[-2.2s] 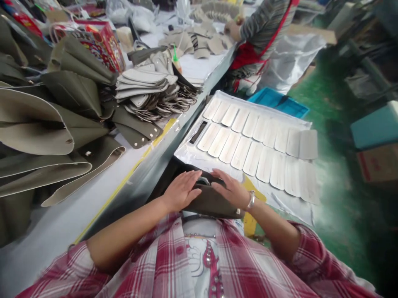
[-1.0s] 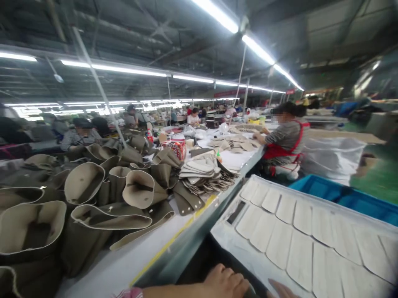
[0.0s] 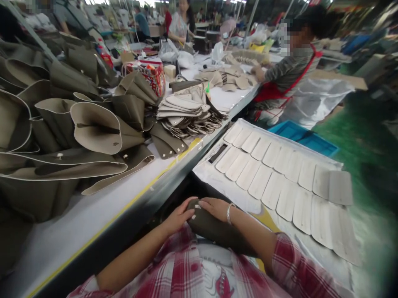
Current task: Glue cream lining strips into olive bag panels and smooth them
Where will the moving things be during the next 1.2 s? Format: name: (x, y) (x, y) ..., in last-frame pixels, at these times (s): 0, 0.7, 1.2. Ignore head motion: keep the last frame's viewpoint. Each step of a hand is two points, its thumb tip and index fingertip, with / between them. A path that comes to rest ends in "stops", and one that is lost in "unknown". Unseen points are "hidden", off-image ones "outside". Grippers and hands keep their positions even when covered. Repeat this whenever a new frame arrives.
right hand: (200, 201)/(198, 203) (194, 218)/(198, 202) (191, 222)/(198, 201)

